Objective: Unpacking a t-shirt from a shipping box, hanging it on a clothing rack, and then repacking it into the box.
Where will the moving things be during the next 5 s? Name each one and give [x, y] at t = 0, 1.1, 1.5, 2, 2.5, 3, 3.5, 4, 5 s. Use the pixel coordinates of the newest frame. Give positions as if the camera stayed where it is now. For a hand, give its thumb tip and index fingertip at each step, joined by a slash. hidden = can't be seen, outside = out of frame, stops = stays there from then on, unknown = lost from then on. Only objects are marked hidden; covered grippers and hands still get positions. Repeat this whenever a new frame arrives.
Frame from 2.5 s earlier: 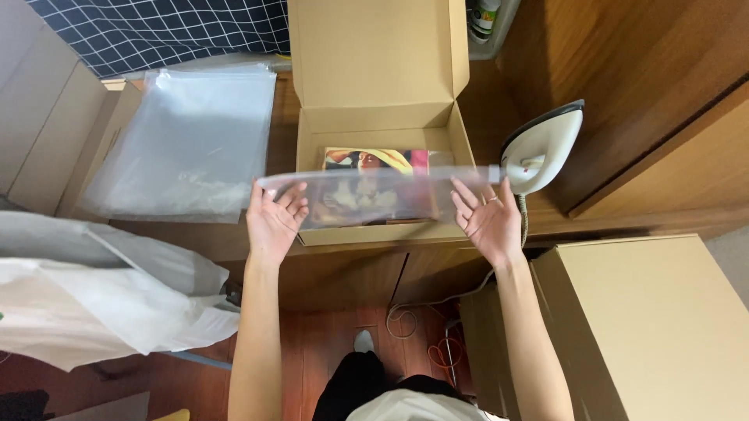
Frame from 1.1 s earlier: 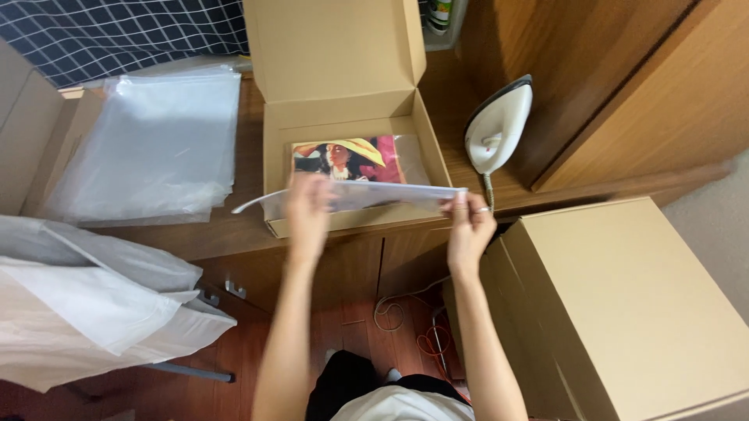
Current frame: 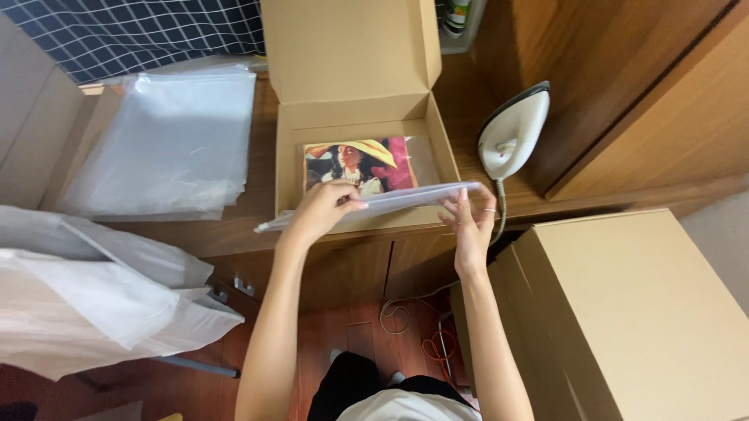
clear plastic zip bag: [380, 196] [372, 187] [365, 176] [370, 173] [386, 187] [359, 175] [375, 191] [397, 243] [397, 243]
orange printed t-shirt: [360, 168] [360, 168] [360, 168] [351, 153] [331, 131] [435, 189] [584, 215] [466, 196] outside
left hand: [364, 208]/[357, 208] [332, 137]/[328, 146] [318, 118]/[313, 128] [284, 119]/[294, 130] [301, 114]/[294, 118] [243, 134]/[253, 130] [270, 141]/[250, 142] [373, 176]/[355, 151] outside
right hand: [464, 191]/[473, 183] [356, 205]/[357, 205] [330, 194]/[362, 163] [354, 172]/[361, 175] [354, 156]/[370, 133] [489, 216]/[502, 179] [593, 266]/[591, 233] [511, 228]/[490, 206] outside

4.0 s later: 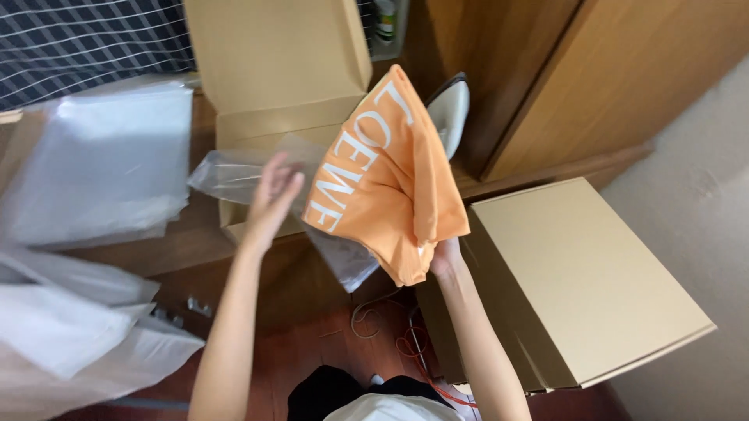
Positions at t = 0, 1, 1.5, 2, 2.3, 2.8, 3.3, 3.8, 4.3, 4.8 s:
orange printed t-shirt: [389, 181] outside outside outside outside outside hidden hidden hidden hidden
left hand: [301, 173]/[283, 153] outside outside outside outside outside unknown
right hand: [433, 207]/[414, 190] outside outside outside outside outside outside unknown

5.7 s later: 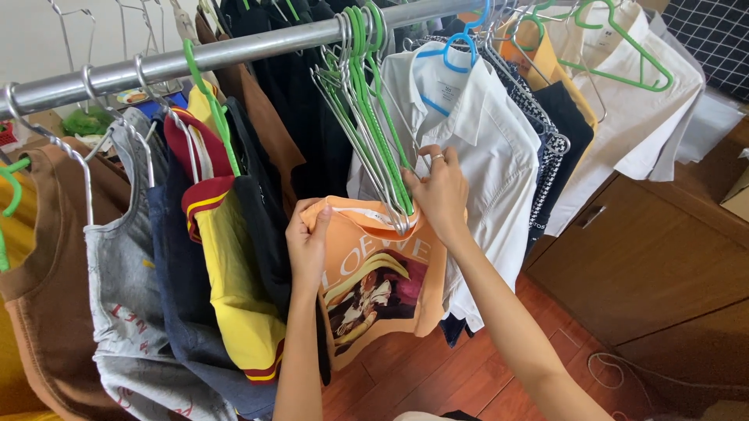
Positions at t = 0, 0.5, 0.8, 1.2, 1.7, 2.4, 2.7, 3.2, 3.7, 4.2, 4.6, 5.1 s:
orange printed t-shirt: [374, 281] [372, 273] [390, 278] [471, 316] [648, 392] outside outside [680, 420] outside [741, 420] outside outside
green plastic hanger: [387, 111] [397, 107] [410, 112] [490, 136] [607, 217] outside outside outside outside outside outside outside
left hand: [326, 207]/[327, 204] [325, 201]/[325, 199] [344, 201]/[349, 208] [432, 227]/[427, 246] [653, 266]/[648, 261] outside outside/[735, 326] [724, 329]/[713, 347] [748, 314]/outside [679, 294]/[673, 287] [707, 333]/[714, 329] [642, 355]/[647, 340]
right hand: [404, 173]/[422, 158] [410, 162]/[422, 181] [435, 182]/[447, 192] [521, 231]/[529, 239] [691, 311]/[687, 320] outside outside outside outside outside outside outside

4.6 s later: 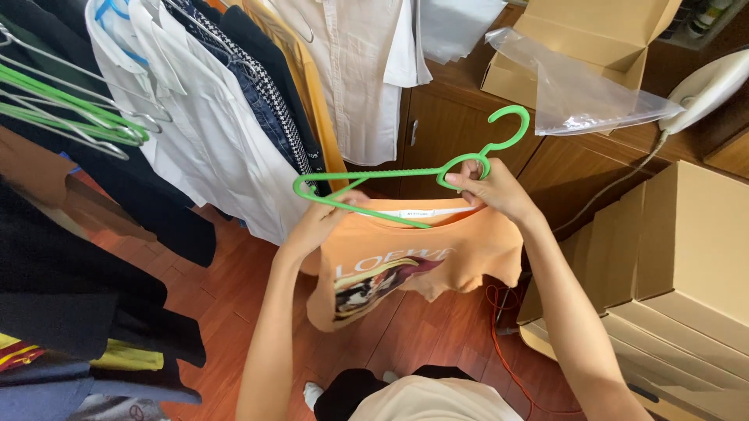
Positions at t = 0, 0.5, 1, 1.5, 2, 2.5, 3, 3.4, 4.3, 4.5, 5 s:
orange printed t-shirt: [404, 257] [416, 266] [417, 253] [402, 269] [392, 264] [406, 258] [394, 275] [403, 259] [396, 250] [398, 261] [386, 250]
green plastic hanger: [427, 189] [435, 191] [447, 191] [430, 188] [434, 197] [445, 197] [429, 184] [437, 185] [438, 183] [418, 185] [386, 179]
left hand: [357, 200]/[368, 195] [358, 237]/[362, 223] [354, 209]/[355, 206] [340, 175]/[342, 183] [329, 176]/[336, 185] [349, 193]/[352, 197] [361, 195]/[360, 201] [342, 214]/[331, 179] [320, 193]/[314, 194] [347, 205]/[339, 203] [333, 185]/[328, 191]
right hand: [443, 178]/[460, 192] [450, 180]/[462, 189] [464, 187]/[470, 194] [440, 199]/[444, 209] [465, 186]/[456, 194] [463, 178]/[472, 186] [447, 171]/[459, 182] [460, 155]/[451, 156] [463, 157]/[450, 155] [434, 161]/[430, 177] [454, 185]/[453, 173]

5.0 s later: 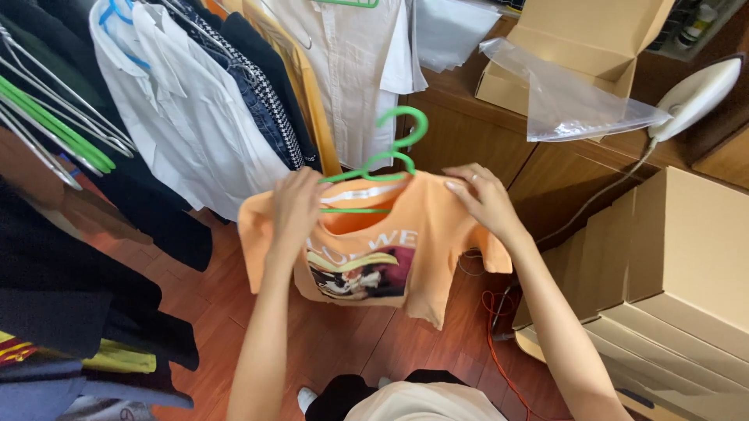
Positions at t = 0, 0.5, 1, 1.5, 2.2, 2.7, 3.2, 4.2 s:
orange printed t-shirt: [380, 248] [372, 239] [367, 246] [300, 271] [121, 284] [9, 246] [59, 250] [98, 208]
green plastic hanger: [380, 178] [370, 169] [330, 171] [253, 212] outside outside outside hidden
bunch of green and wire hangers: [58, 123] [58, 123] [58, 123] [58, 123] [58, 123] [15, 92] outside [62, 88]
left hand: [329, 184]/[324, 190] [328, 176]/[321, 176] [295, 175]/[298, 178] [218, 214]/[216, 208] [35, 190]/[57, 202] outside outside [267, 88]/[280, 90]
right hand: [447, 184]/[446, 172] [468, 183]/[465, 186] [466, 186]/[459, 182] [336, 230]/[343, 229] [76, 221]/[80, 221] [32, 140]/[31, 152] [31, 137]/[33, 150] [418, 114]/[408, 116]

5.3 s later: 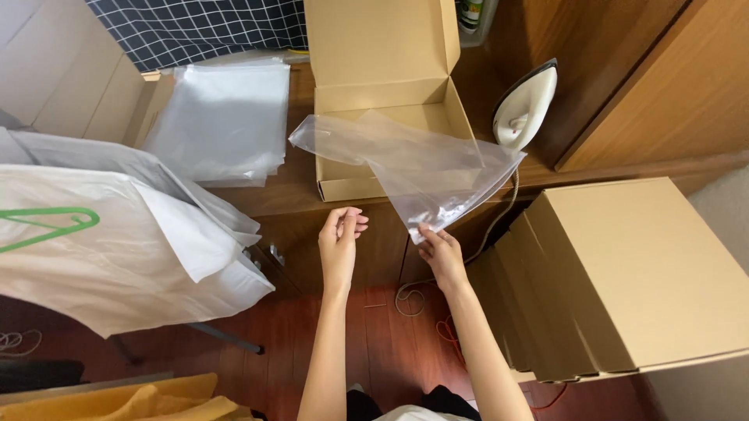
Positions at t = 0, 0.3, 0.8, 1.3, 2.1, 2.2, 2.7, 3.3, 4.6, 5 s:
clear plastic zip bag: [415, 167] [431, 193] [459, 255] [407, 337] [416, 385] [414, 388] [386, 353] [357, 225] [269, 126] [251, 118]
left hand: [352, 212]/[360, 213] [417, 253]/[429, 220] [426, 318]/[428, 314] [430, 363]/[424, 367] [286, 372]/[298, 371] [282, 368]/[299, 370] [259, 334]/[267, 332] [261, 181]/[266, 179] [194, 106]/[187, 90] [176, 102]/[168, 88]
right hand: [420, 228]/[425, 229] [419, 236]/[425, 245] [455, 293]/[438, 336] [445, 353]/[430, 341] [519, 271]/[525, 274] [517, 273]/[521, 276] [462, 263]/[458, 267] [418, 148]/[414, 153] [285, 52]/[291, 31] [267, 62]/[282, 43]

